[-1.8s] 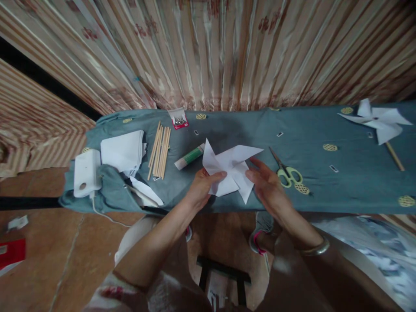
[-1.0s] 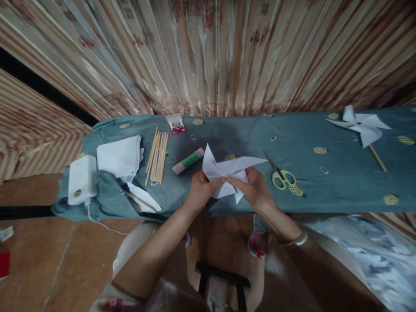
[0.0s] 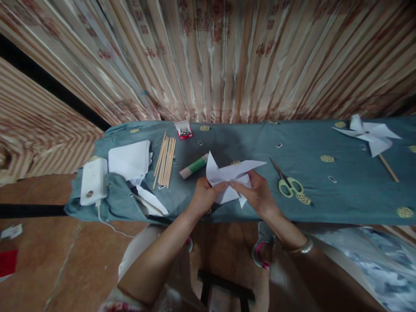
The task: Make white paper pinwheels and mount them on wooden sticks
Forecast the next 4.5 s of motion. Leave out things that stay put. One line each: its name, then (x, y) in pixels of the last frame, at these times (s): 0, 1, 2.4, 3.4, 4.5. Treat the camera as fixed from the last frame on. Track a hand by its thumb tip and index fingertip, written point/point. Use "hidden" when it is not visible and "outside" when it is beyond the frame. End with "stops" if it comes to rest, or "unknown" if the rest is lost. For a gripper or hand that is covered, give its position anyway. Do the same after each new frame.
white paper pinwheel: (229, 179) (207, 170) (144, 153) (213, 159) (221, 161)
left hand: (232, 183)/(229, 178) (207, 175)/(207, 171) (143, 156)/(145, 152) (215, 162)/(212, 161) (223, 165)/(220, 164)
right hand: (230, 181)/(233, 175) (246, 146)/(228, 156) (184, 129)/(182, 133) (245, 183)/(244, 184) (244, 183)/(240, 186)

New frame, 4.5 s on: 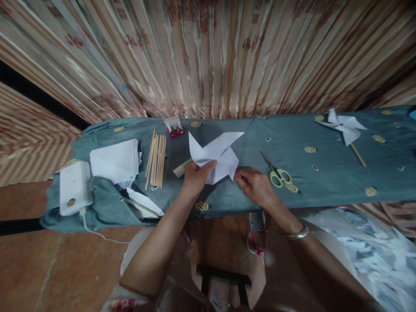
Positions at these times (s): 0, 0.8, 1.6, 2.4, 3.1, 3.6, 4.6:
white paper pinwheel: (215, 158) (224, 161) (233, 165) (234, 166) (235, 167) (235, 169) (240, 175)
small metal thumbtack: hidden (245, 176) (236, 172) (238, 173) (238, 172) (239, 175) hidden
left hand: (218, 161)/(214, 161) (227, 165)/(223, 163) (236, 170)/(233, 168) (238, 171)/(234, 170) (240, 172)/(236, 171) (240, 175)/(236, 173) (241, 178)/(235, 176)
right hand: (237, 178)/(234, 181) (248, 178)/(247, 179) (239, 175)/(238, 174) (239, 175)/(241, 173) (239, 173)/(242, 172) (239, 175)/(247, 157) (240, 180)/(240, 174)

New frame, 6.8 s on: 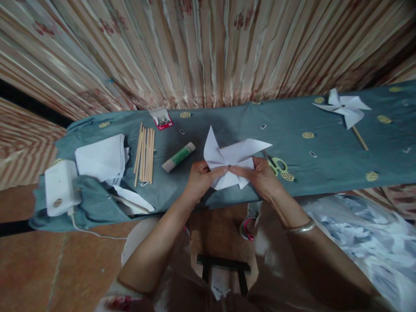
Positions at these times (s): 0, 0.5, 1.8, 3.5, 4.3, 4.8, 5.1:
white paper pinwheel: (229, 163) (226, 165) (224, 164) (229, 190) (232, 187) stops
left hand: (231, 169)/(225, 166) (229, 169)/(225, 167) (154, 152)/(154, 148) (226, 193)/(223, 187) (226, 194)/(219, 194) (221, 193)/(216, 202) (226, 196)/(214, 200)
right hand: (228, 170)/(228, 165) (226, 171)/(226, 167) (224, 165)/(225, 163) (243, 191)/(240, 184) (248, 186)/(241, 178) (247, 190)/(247, 175) (247, 193)/(248, 175)

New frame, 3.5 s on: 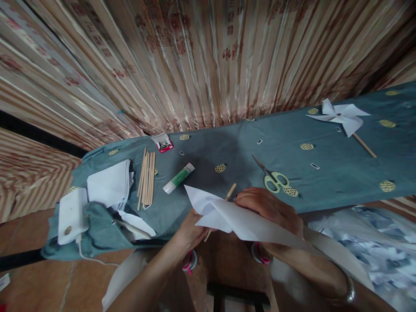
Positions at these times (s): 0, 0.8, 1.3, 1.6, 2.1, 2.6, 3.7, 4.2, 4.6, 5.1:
white paper pinwheel: (224, 215) (226, 212) (224, 213) (224, 213) (229, 203) (232, 193) (224, 212) stops
wooden stick: (220, 212) (223, 212) (219, 219) (219, 218) (209, 230) (215, 232) (218, 261) (219, 261) (220, 261) (224, 260)
left hand: (224, 216)/(222, 208) (224, 217)/(219, 216) (219, 216)/(216, 225) (224, 220)/(214, 224) (224, 212)/(217, 227) (223, 221)/(219, 231) (223, 239)/(224, 246) (223, 240)/(227, 245) (223, 240)/(229, 243) (229, 238)/(231, 244)
right hand: (239, 215)/(234, 208) (242, 210)/(235, 203) (241, 215)/(237, 201) (241, 218)/(238, 201) (242, 202)/(235, 198) (232, 195)/(231, 195) (227, 212)/(221, 205) unknown

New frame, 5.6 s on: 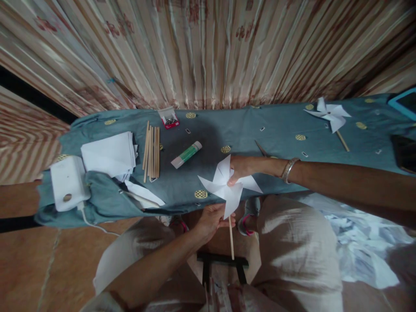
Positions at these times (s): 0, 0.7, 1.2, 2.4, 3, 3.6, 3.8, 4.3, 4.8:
white paper pinwheel: (228, 185) (229, 182) (232, 159) (226, 123) (236, 128) (229, 125) (229, 125) (233, 126) (236, 126)
small metal thumbtack: hidden hidden (232, 159) (226, 123) (236, 128) (229, 125) (229, 125) (233, 126) (236, 126)
wooden stick: (230, 223) (230, 222) (235, 199) (231, 162) (233, 165) (230, 160) (231, 160) (233, 164) (234, 163)
left hand: (234, 204)/(233, 212) (235, 203)/(234, 209) (240, 180)/(239, 187) (236, 157)/(233, 157) (240, 160)/(236, 161) (235, 159)/(232, 155) (235, 159)/(232, 155) (240, 160)/(236, 159) (240, 161)/(237, 159)

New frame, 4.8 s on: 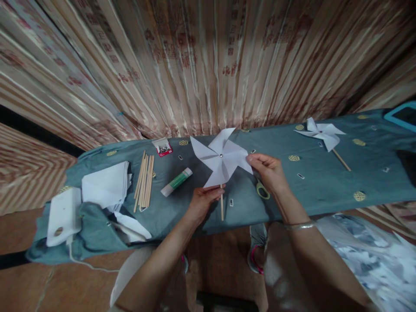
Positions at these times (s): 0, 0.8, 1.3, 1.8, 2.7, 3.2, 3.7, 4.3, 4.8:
right hand: (246, 159)/(245, 160) (231, 174)/(234, 180) (221, 183)/(226, 185) (250, 158)/(250, 157) (235, 168)/(238, 171) (226, 176)/(229, 179) (219, 181)/(223, 185) (254, 156)/(254, 159) (243, 163)/(245, 165)

